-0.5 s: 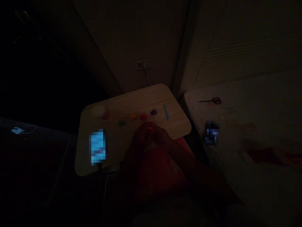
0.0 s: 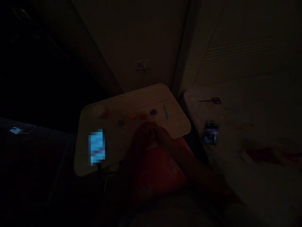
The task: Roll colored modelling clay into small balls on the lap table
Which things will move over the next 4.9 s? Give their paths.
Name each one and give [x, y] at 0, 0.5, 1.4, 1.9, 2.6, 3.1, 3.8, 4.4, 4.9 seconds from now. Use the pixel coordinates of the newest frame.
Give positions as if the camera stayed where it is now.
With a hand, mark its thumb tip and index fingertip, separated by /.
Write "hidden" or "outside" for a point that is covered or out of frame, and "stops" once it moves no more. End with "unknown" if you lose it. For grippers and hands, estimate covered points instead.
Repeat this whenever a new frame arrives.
pink clay ball: [152, 131] hidden hidden [151, 125] [152, 128] [149, 129] [147, 131] [148, 130] [151, 127]
left hand: [153, 130]/[155, 127] [153, 131]/[153, 132] [151, 127]/[152, 126] [152, 128]/[156, 123] [150, 126]/[155, 126] [152, 129]/[156, 124] [149, 129]/[152, 127] [149, 130]/[152, 124] [152, 131]/[152, 121]

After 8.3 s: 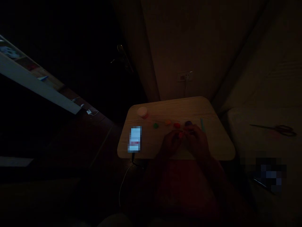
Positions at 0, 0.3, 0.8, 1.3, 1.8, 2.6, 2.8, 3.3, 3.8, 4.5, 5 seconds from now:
left hand: [183, 137]/[183, 134] [184, 139]/[183, 134] [184, 139]/[183, 135] [184, 140]/[184, 135] [184, 140]/[188, 132] [184, 140]/[184, 134] [184, 139]/[184, 133] [186, 143]/[187, 135] [185, 142]/[188, 137] [184, 141]/[187, 137] [183, 140]/[188, 134]

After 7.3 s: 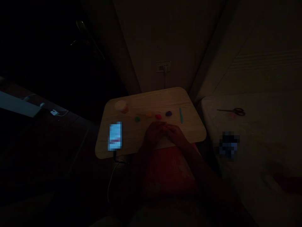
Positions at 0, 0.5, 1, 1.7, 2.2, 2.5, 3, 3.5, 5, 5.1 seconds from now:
left hand: [166, 131]/[168, 124] [167, 133]/[169, 125] [164, 131]/[165, 125] [166, 133]/[167, 129] [165, 131]/[168, 127] [165, 131]/[168, 125] [162, 128]/[166, 125] [163, 129]/[167, 126] [166, 135]/[169, 129] [166, 133]/[168, 131]
right hand: [163, 129]/[164, 134] [164, 129]/[164, 134] [166, 130]/[164, 135] [164, 130]/[162, 132] [163, 129]/[163, 133] [163, 129]/[162, 131] [162, 128]/[159, 130] [162, 129]/[161, 130] [163, 131]/[161, 135] [163, 131]/[162, 136]

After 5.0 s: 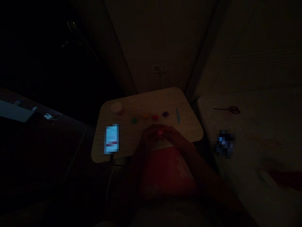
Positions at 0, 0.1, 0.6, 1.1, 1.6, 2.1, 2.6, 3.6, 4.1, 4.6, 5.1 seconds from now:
pink clay ball: [160, 133] [160, 132] [161, 130] [162, 129] [160, 130] [159, 131] [142, 124] [139, 120] stops
left hand: [163, 136]/[166, 130] [163, 134]/[165, 131] [162, 133]/[165, 127] [164, 134]/[165, 125] [161, 131]/[163, 128] [160, 131]/[163, 128] [147, 122]/[146, 122] [139, 121]/[134, 115] [138, 125]/[132, 119] [138, 126]/[132, 120] [155, 129]/[156, 125]
right hand: [160, 132]/[158, 136] [160, 132]/[160, 137] [160, 130]/[160, 135] [161, 129]/[161, 133] [162, 127]/[160, 133] [159, 129]/[157, 132] [161, 128]/[159, 125] [161, 129]/[158, 126] [162, 128]/[160, 124] [162, 128]/[160, 125] [166, 120]/[164, 112]

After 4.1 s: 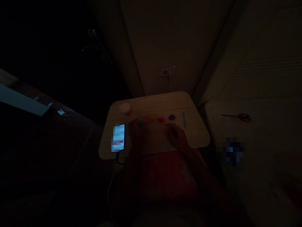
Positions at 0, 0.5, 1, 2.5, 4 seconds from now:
purple clay lump: [172, 117] [172, 117] [171, 118] [171, 126] [167, 133]
left hand: [144, 126]/[138, 119] [144, 127]/[138, 120] [160, 131]/[162, 127] [162, 132]/[164, 133] [165, 134]/[164, 134]
right hand: [168, 130]/[165, 127] [168, 130]/[166, 127] [172, 123]/[171, 114] [169, 126]/[167, 125] [165, 133]/[164, 129]

